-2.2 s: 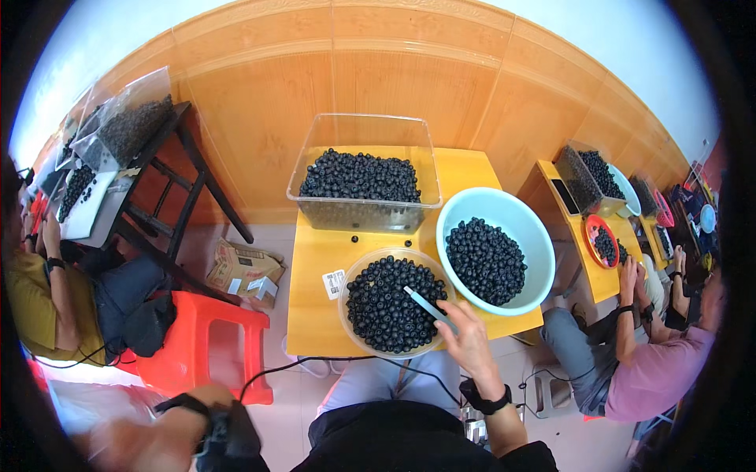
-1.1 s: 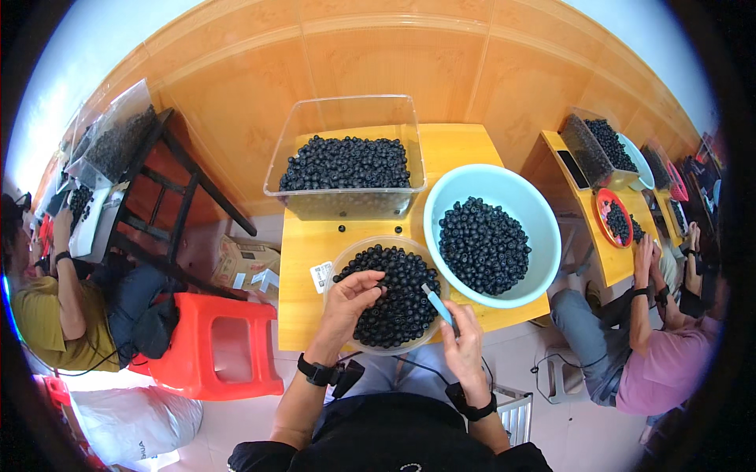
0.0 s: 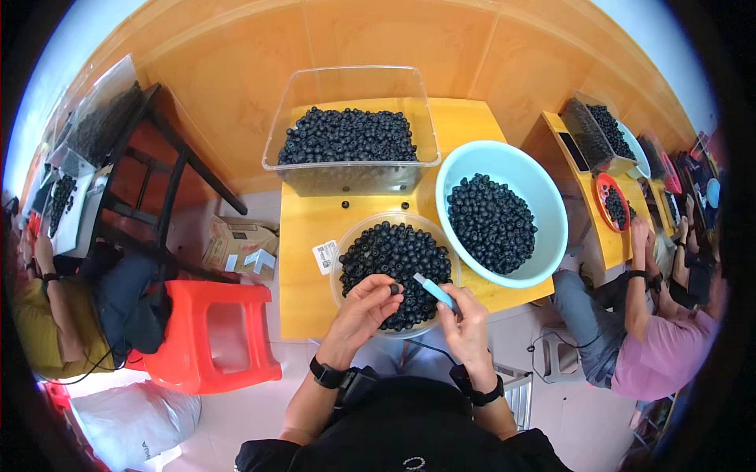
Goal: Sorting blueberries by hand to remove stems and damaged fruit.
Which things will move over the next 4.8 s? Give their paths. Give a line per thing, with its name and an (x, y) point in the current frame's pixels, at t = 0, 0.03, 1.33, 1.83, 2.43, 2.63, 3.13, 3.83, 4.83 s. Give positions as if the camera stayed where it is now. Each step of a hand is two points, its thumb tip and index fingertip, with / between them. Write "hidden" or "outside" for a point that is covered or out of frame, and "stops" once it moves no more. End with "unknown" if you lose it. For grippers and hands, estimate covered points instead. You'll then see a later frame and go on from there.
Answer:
light blue craft knife: (435, 290) (436, 292) (417, 312) (426, 296) (411, 314) (412, 313) (412, 321) (486, 271) (429, 308)
dark round berry: (395, 288) (396, 288) (398, 302) (387, 302) (392, 302) (393, 302) hidden hidden hidden
left hand: (383, 289)/(388, 282) (384, 289)/(389, 281) (387, 303)/(391, 294) (376, 303)/(380, 293) (381, 303)/(385, 293) (381, 304)/(385, 295) (396, 317)/(400, 301) (339, 266)/(345, 256) (384, 299)/(389, 286)
right hand: (441, 305)/(442, 289) (442, 305)/(443, 290) (424, 319)/(420, 302) (432, 304)/(427, 291) (420, 323)/(416, 305) (421, 323)/(417, 305) (408, 329)/(407, 309) (484, 278)/(488, 263) (430, 316)/(431, 301)

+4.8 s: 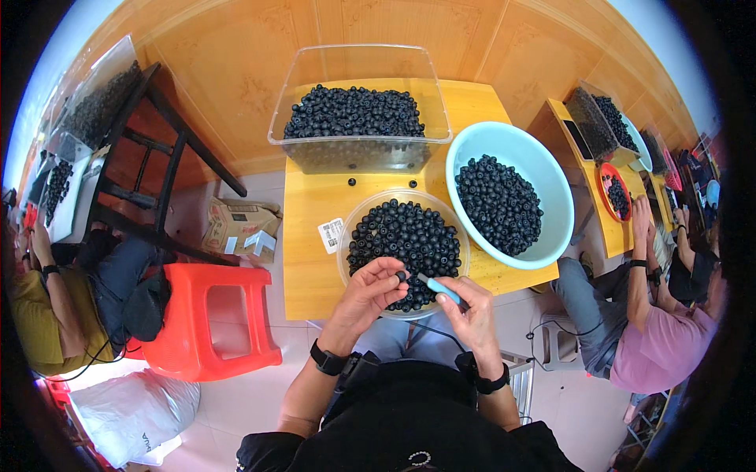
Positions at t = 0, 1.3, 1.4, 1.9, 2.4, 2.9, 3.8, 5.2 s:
light blue craft knife: (439, 288) (432, 265) (437, 264) (430, 295) (462, 284) (500, 261) (464, 286) (454, 274)
dark round berry: (402, 276) (405, 303) (403, 297) (415, 298) hidden hidden hidden hidden
dark round berry: hidden hidden hidden hidden hidden hidden (417, 282) (418, 299)
left hand: (394, 278)/(399, 265) (392, 296)/(391, 290) (396, 302)/(395, 294) (407, 302)/(407, 289) (410, 300)/(411, 293) (398, 295)/(401, 284) (409, 282)/(412, 274) (410, 300)/(410, 293)
right hand: (440, 296)/(442, 280) (436, 272)/(436, 262) (441, 272)/(440, 264) (413, 308)/(413, 295) (448, 302)/(447, 287) (487, 265)/(493, 252) (453, 293)/(455, 283) (455, 281)/(453, 268)

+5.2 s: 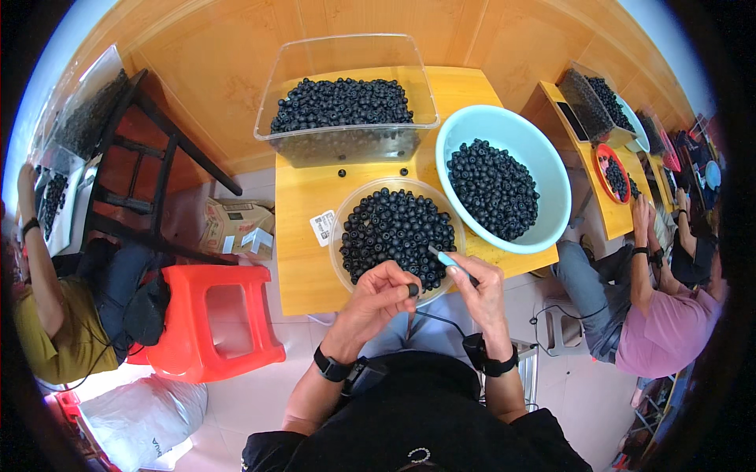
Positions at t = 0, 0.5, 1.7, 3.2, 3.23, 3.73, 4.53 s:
light blue craft knife: (449, 262) (436, 286) (485, 257) (428, 286) (428, 286) (431, 260) (422, 289)
dark round berry: hidden hidden hidden (406, 274) (406, 274) (401, 296) (410, 298)
left hand: (403, 290)/(404, 283) (414, 297)/(411, 283) (416, 286)/(429, 277) (395, 273)/(397, 264) (394, 273)/(397, 264) (390, 288)/(393, 281) (403, 298)/(403, 283)
right hand: (450, 269)/(448, 255) (419, 301)/(419, 287) (473, 261)/(476, 251) (426, 296)/(427, 278) (426, 296)/(428, 278) (429, 272)/(431, 262) (409, 307)/(408, 295)

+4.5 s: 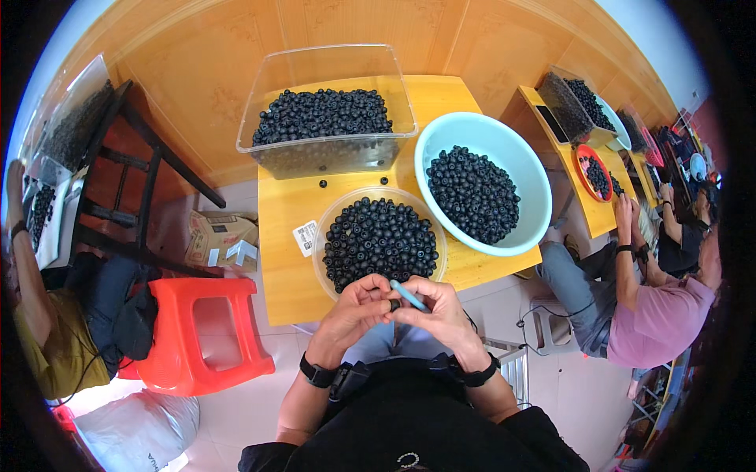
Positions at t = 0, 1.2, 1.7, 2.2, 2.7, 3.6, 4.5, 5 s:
light blue craft knife: (406, 295) (472, 264) (465, 268) (457, 271) (422, 290) (423, 264) (413, 299) (504, 211)
dark round berry: hidden hidden hidden (396, 282) (391, 279) (399, 304) (400, 304) hidden
left hand: (387, 304)/(387, 290) (411, 293)/(422, 286) (413, 292)/(421, 285) (398, 289)/(391, 274) (381, 281)/(387, 268) (387, 294)/(389, 287) (391, 303)/(390, 287) (386, 246)/(385, 234)
right hand: (394, 313)/(392, 301) (463, 269)/(466, 260) (456, 273)/(458, 264) (447, 277)/(449, 268) (421, 297)/(421, 286) (422, 277)/(423, 268) (399, 315)/(401, 299) (492, 216)/(503, 196)

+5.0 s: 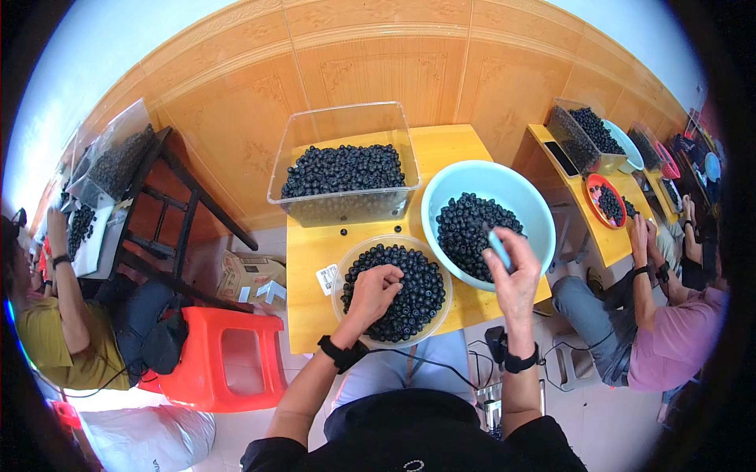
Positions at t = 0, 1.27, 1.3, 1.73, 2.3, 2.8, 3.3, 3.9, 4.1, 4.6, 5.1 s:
light blue craft knife: (499, 249) (432, 302) (429, 301) (419, 310) (411, 293) (415, 311) (439, 303) (454, 296) (456, 300) (449, 306) (445, 309)
dark round berry: hidden (391, 292) (392, 294) (395, 298) (395, 313) (402, 319) hidden hidden hidden hidden hidden
left hand: (398, 286)/(398, 275) (386, 298)/(391, 281) (386, 299)/(391, 283) (386, 300)/(388, 291) (388, 312)/(388, 309) (395, 319)/(393, 310) (406, 326)/(404, 318) (391, 311)/(390, 302) (414, 311)/(417, 300) (417, 321)/(414, 313) (406, 312)/(399, 301)
right hand: (488, 254)/(496, 235) (434, 309)/(434, 301) (432, 309)/(432, 301) (417, 315)/(417, 304) (415, 300)/(417, 293) (402, 327)/(401, 315) (429, 320)/(429, 306) (444, 303)/(446, 294) (446, 306)/(446, 299) (440, 314)/(440, 309) (437, 316)/(437, 310)

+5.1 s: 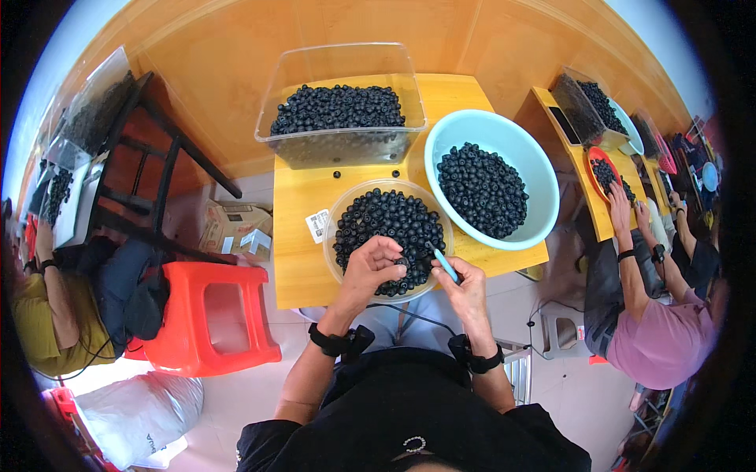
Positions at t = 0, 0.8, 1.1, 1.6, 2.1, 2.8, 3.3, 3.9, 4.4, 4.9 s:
light blue craft knife: (444, 264) (422, 277) (421, 278) (403, 274) (432, 245) (407, 277) (510, 202) (463, 257) (425, 280) (423, 280)
dark round berry: (400, 262) (399, 265) (398, 266) (381, 261) (388, 287) (389, 289) hidden hidden hidden hidden
left hand: (403, 266)/(397, 253) (391, 263)/(395, 256) (388, 265)/(392, 259) (371, 260)/(374, 257) (379, 284)/(382, 280) (387, 284)/(384, 271) (380, 265)/(380, 259) (412, 276)/(414, 265) (392, 268)/(398, 258) (392, 267)/(394, 261)
right hand: (435, 271)/(436, 265) (421, 285)/(422, 274) (419, 284)/(420, 273) (401, 279)/(403, 270) (430, 249)/(434, 247) (393, 288)/(394, 282) (493, 206)/(505, 185) (452, 262)/(454, 253) (425, 286)/(425, 275) (422, 287)/(422, 274)

